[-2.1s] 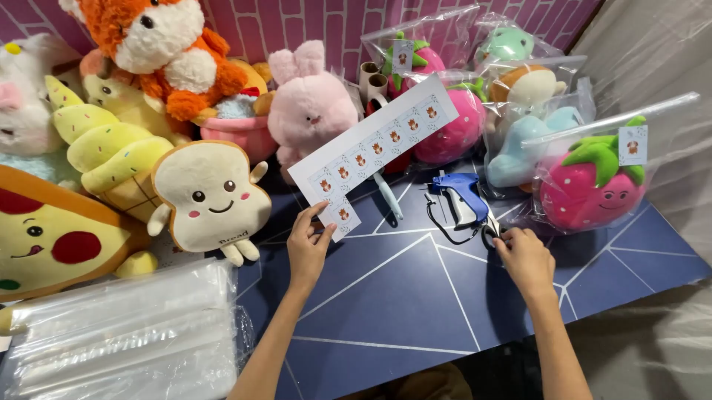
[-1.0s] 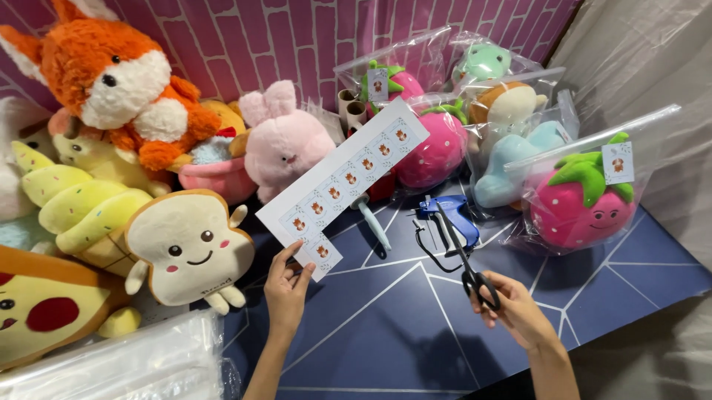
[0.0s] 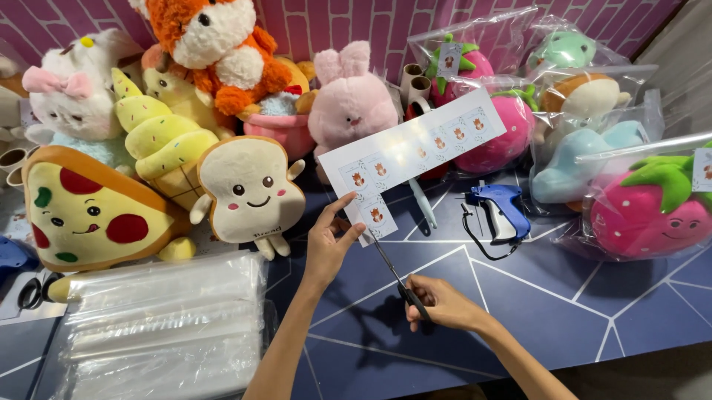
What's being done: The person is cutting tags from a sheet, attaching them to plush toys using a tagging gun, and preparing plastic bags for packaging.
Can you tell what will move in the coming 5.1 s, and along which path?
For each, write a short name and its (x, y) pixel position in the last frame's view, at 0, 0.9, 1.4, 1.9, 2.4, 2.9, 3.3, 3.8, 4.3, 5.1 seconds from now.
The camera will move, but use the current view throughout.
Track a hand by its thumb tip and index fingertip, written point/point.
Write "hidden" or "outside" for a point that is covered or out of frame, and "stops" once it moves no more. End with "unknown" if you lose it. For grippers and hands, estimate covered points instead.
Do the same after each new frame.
black-handled scissors: (400, 282) (387, 262) (390, 261) (391, 259) (395, 257) (396, 255) (395, 260) (398, 256) stops
white sheet of printed bear tags: (412, 147) (421, 154) (424, 156) (426, 154) (432, 155) (432, 153) stops
left hand: (364, 224)/(354, 195) (373, 228)/(360, 192) (379, 239)/(365, 194) (383, 240)/(367, 194) (387, 244)/(373, 196) (389, 244)/(374, 196) (387, 241)/(368, 192) (390, 244)/(375, 197) stops
right hand: (408, 314)/(414, 303) (394, 309)/(389, 284) (398, 306)/(390, 283) (400, 302)/(391, 281) (410, 302)/(390, 279) (421, 296)/(390, 282) (415, 303)/(393, 284) stops

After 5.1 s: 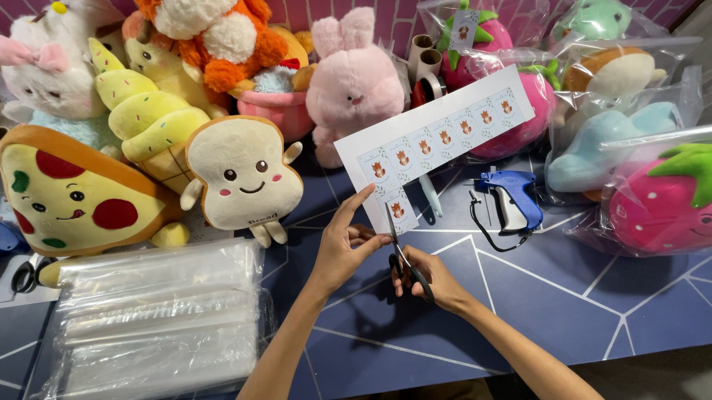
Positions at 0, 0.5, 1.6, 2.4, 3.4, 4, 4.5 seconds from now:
black-handled scissors: (397, 248) (396, 247) (395, 247) (394, 245) (395, 245) (396, 250) (462, 224)
white sheet of printed bear tags: (436, 134) (435, 134) (431, 133) (430, 132) (428, 130) (425, 130) (428, 150)
left hand: (389, 238)/(372, 186) (388, 237)/(371, 184) (384, 235)/(364, 182) (384, 236)/(364, 181) (382, 235)/(363, 182) (380, 233)/(359, 179) (367, 227)/(355, 178)
right hand: (415, 296)/(395, 273) (410, 293)/(399, 274) (403, 287)/(401, 276) (400, 281)/(405, 279) (397, 274)/(409, 281) (400, 281)/(409, 280) (497, 251)/(470, 265)

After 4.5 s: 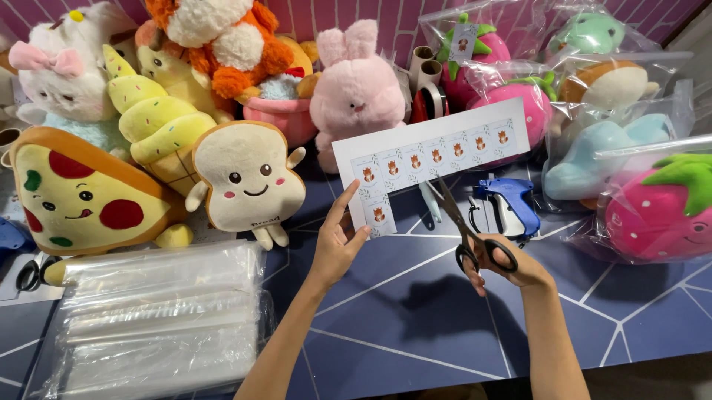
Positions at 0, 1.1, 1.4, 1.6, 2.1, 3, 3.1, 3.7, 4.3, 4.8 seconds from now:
black-handled scissors: (462, 226) (443, 229) (470, 205) (480, 198) (461, 202) (462, 201) (460, 203) (414, 266) (404, 258) (406, 243)
white sheet of printed bear tags: (429, 153) (437, 217) (438, 217) (439, 222) (445, 254) (440, 250) (439, 250) (421, 254) (425, 249) (433, 257)
left hand: (370, 227)/(358, 180) (366, 224)/(366, 192) (358, 212)/(355, 206) (358, 210)/(357, 206) (359, 212)/(365, 210) (358, 215)/(353, 212) (359, 215)/(354, 217) (337, 209)/(334, 202) (351, 213)/(351, 201) (371, 220)/(369, 208)
right hand: (496, 252)/(470, 267) (473, 248)/(453, 270) (502, 237)/(464, 245) (479, 231)/(454, 228) (455, 228)/(445, 235) (458, 232)/(447, 231) (454, 233)/(446, 232) (424, 289)/(433, 296) (413, 277)/(417, 287) (410, 266)/(414, 278)

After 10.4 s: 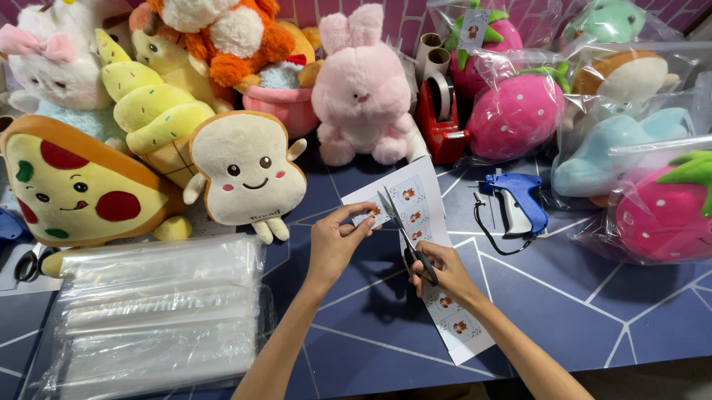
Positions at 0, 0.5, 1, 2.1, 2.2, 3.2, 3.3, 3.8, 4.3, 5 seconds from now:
black-handled scissors: (405, 233) (403, 234) (404, 234) (408, 236) (408, 236) (406, 233) (406, 233) (408, 234) (407, 233) (421, 228)
white sheet of printed bear tags: (429, 251) (429, 250) (429, 250) (436, 251) (436, 251) (436, 249) (436, 249) (435, 250) (437, 249) (448, 253)
right hand: (407, 265)/(415, 272) (405, 263)/(415, 272) (406, 263)/(414, 270) (412, 262)/(420, 271) (413, 263)/(422, 271) (411, 261)/(422, 271) (410, 261)/(422, 272) (410, 261)/(421, 273) (409, 260)/(420, 272) (420, 247)/(424, 259)

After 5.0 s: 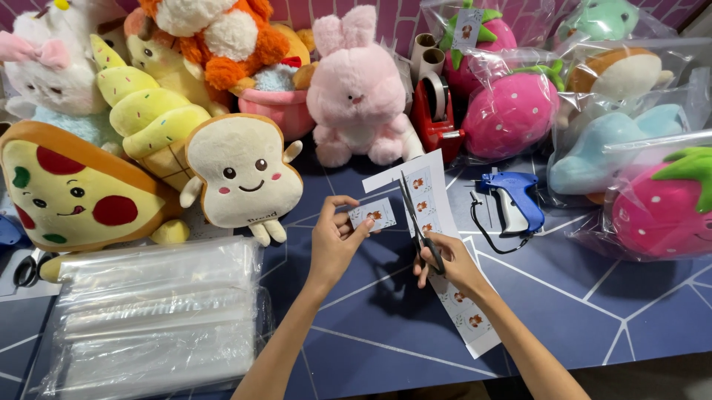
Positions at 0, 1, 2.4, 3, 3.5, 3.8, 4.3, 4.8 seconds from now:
black-handled scissors: (417, 228) (438, 212) (397, 250) stops
white sheet of printed bear tags: (444, 252) (437, 272) stops
left hand: (369, 223)/(357, 204) (357, 214)/(361, 188) (379, 226)/(366, 202) stops
right hand: (416, 247)/(420, 259) (434, 248)/(423, 238) (396, 287)/(399, 272) (398, 285)/(399, 274) (398, 282)/(399, 273) (400, 282)/(399, 273) (398, 282)/(400, 274) (395, 281)/(401, 275)

